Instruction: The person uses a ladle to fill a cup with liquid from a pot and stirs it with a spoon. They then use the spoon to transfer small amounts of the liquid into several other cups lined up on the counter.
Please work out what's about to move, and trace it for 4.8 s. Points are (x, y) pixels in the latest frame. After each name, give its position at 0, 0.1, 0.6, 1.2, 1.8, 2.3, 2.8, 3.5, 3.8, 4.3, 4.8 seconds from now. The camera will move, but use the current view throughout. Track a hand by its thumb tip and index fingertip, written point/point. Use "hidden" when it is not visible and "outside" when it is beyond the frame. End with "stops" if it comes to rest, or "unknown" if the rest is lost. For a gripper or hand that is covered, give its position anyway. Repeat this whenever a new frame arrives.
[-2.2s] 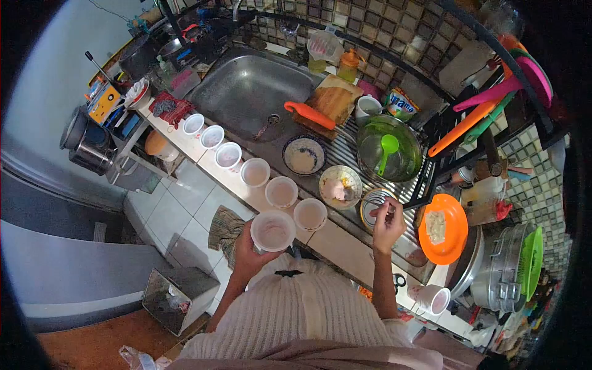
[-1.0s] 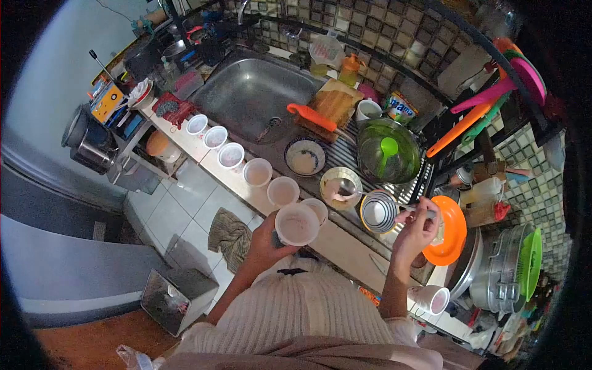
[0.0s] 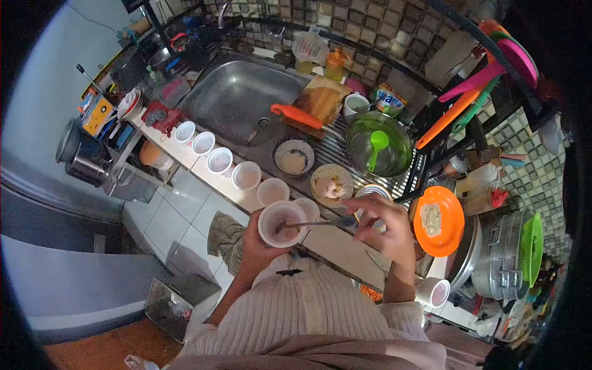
white plastic cup: (282, 225) (279, 222) (282, 208) (311, 139) (335, 143) (349, 141) (341, 133) (345, 147) (350, 143) (345, 137) (345, 143)
metal spoon: (314, 224) (312, 215) (318, 207) (328, 142) (342, 135) (355, 133) (355, 112) (356, 130) (354, 137) (358, 116) (357, 125)
green plastic ladle: (377, 147) (377, 147) (383, 145) (380, 144) (392, 146) (383, 128) (393, 150) (395, 143) (387, 133) (388, 153) (391, 148)
left hand: (296, 244)/(275, 209) (294, 240)/(269, 204) (297, 228)/(271, 190) (325, 160)/(312, 124) (347, 157)/(333, 133) (359, 158)/(348, 132) (353, 148)/(340, 125) (352, 162)/(343, 138) (358, 160)/(348, 135) (354, 155)/(343, 125) (351, 159)/(341, 131)
right hand: (351, 229)/(348, 206) (372, 184)/(369, 180) (379, 159)/(385, 152) (398, 148)/(397, 148) (413, 152)/(409, 155) (391, 158)/(393, 156) (398, 161)/(398, 162) (415, 152)/(411, 155) (391, 159)/(396, 157) (385, 163)/(391, 163) (408, 159)/(407, 161)

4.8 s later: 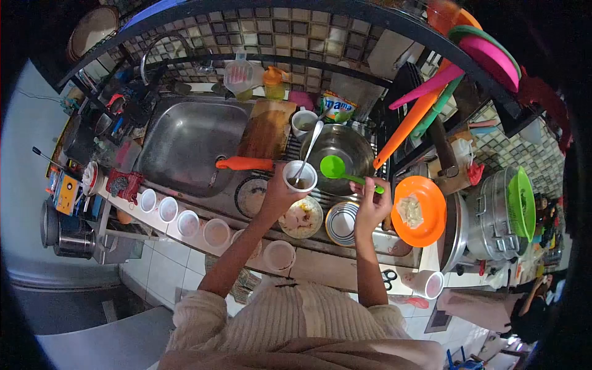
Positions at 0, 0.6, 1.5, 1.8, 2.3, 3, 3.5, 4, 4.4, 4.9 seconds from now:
metal spoon: (308, 154) (312, 150) (309, 153) (313, 153) (311, 146) (307, 150) (309, 140) stops
green plastic ladle: (348, 175) (345, 166) (349, 172) (330, 164) (349, 172) (347, 167) (347, 161) (342, 177) (349, 170) (350, 163)
right hand: (369, 180)/(368, 180) (355, 197)/(357, 193) (379, 176)/(374, 179) (344, 189)/(345, 187) (356, 180)/(359, 180) (373, 173)/(370, 176) (366, 190)/(369, 188) (363, 180)/(361, 182) (374, 179)/(372, 183) (370, 188)/(368, 187)

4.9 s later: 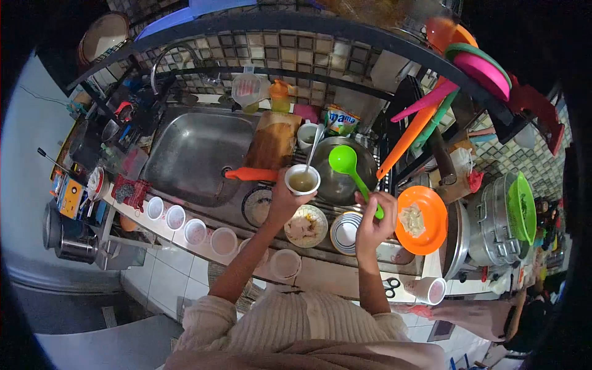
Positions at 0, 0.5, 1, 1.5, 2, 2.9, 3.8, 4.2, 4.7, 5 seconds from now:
white plastic cup: (302, 180) (305, 215) (338, 280) (325, 270) stops
metal spoon: (312, 154) (323, 176) (352, 271) (339, 276) (339, 270) (329, 281) (326, 274) stops
green plastic ladle: (354, 174) (348, 180) (337, 177) stops
left hand: (316, 194)/(298, 171) (320, 232)/(302, 201) (345, 296)/(336, 266) (337, 283)/(326, 258) (335, 282)/(324, 257) (333, 282)/(327, 259) stops
right hand: (374, 197)/(372, 196) (366, 218)/(379, 203) (349, 262)/(351, 260) (334, 276)/(337, 275) (342, 265)/(344, 256) (331, 283)/(329, 279) (336, 272)/(333, 269) (333, 275)/(330, 273) (329, 280)/(326, 276) (330, 275)/(328, 273)

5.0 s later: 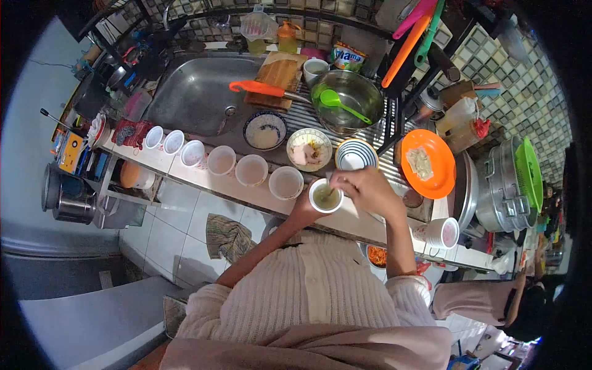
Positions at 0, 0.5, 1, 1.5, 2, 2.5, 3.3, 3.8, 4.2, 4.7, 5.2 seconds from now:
white plastic cup: (326, 196) (325, 194) (324, 194) (325, 194) (329, 209) (263, 194) (240, 184) (235, 183) (242, 186) (246, 187) (225, 181)
metal spoon: (330, 189) (328, 188) (328, 188) (330, 189) (363, 203) (311, 186) (284, 178) (312, 186) (296, 185) (277, 183) (266, 163)
left hand: (334, 209)/(328, 184) (333, 209)/(324, 180) (334, 209)/(325, 181) (334, 208)/(325, 180) (338, 229)/(333, 191) (284, 211)/(266, 174) (256, 196)/(241, 169) (253, 194)/(237, 170) (258, 201)/(243, 170) (261, 200)/(247, 169) (242, 191)/(225, 167)
right hand: (336, 190)/(333, 188) (333, 187)/(330, 186) (332, 186)/(328, 185) (337, 189)/(335, 188) (387, 195)/(384, 190) (339, 173)/(359, 151) (330, 167)/(342, 155) (350, 187)/(361, 178) (341, 222)/(352, 197) (323, 176)/(324, 161) (323, 148)/(323, 138)

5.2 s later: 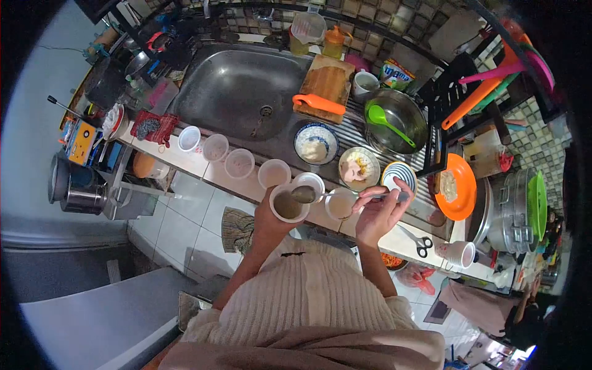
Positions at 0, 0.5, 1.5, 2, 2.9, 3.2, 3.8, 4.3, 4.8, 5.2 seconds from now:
white plastic cup: (289, 204) (264, 208) (250, 203) (243, 191) (251, 206) (250, 207) (244, 202) (248, 206) (256, 209) (254, 207)
metal spoon: (340, 194) (340, 189) (283, 206) (290, 185) (274, 216) (279, 212) (298, 186) (282, 206) (288, 213) (288, 202)
left hand: (307, 216)/(289, 189) (284, 216)/(262, 193) (266, 214)/(250, 187) (259, 201)/(242, 180) (266, 216)/(249, 190) (268, 216)/(249, 192) (262, 210)/(245, 188) (264, 216)/(248, 193) (271, 219)/(255, 194) (270, 216)/(253, 193)
right hand: (398, 190)/(396, 178) (378, 201)/(381, 184) (325, 201)/(323, 195) (343, 189)/(344, 181) (313, 227)/(314, 209) (329, 205)/(328, 194) (340, 195)/(340, 182) (327, 211)/(326, 198) (328, 205)/(321, 197) (340, 199)/(335, 192)

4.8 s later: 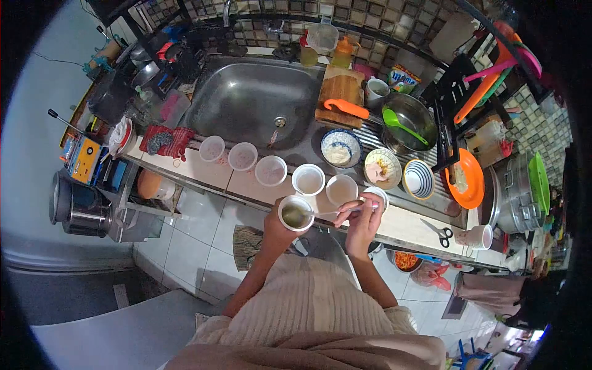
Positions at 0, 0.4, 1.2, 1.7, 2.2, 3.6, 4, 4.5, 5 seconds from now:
white plastic cup: (295, 214) (292, 212) (288, 216) (295, 216) (310, 209) (329, 220) (354, 218) (348, 223) (354, 223)
metal spoon: (331, 213) (332, 202) (330, 212) (329, 217) (351, 200) (363, 227) (399, 216) (418, 209) (389, 225)
left hand: (311, 223)/(293, 199) (310, 220)/(290, 198) (305, 225)/(288, 203) (310, 224)/(294, 202) (325, 219)/(311, 194) (343, 235)/(332, 206) (368, 230)/(358, 203) (363, 233)/(348, 211) (368, 231)/(353, 207)
right hand: (370, 200)/(362, 194) (383, 192)/(376, 187) (376, 211)/(369, 201) (375, 206)/(366, 201) (408, 197)/(399, 190) (401, 221)/(392, 215) (444, 215)/(437, 209) (437, 222)/(436, 212) (412, 219)/(405, 211)

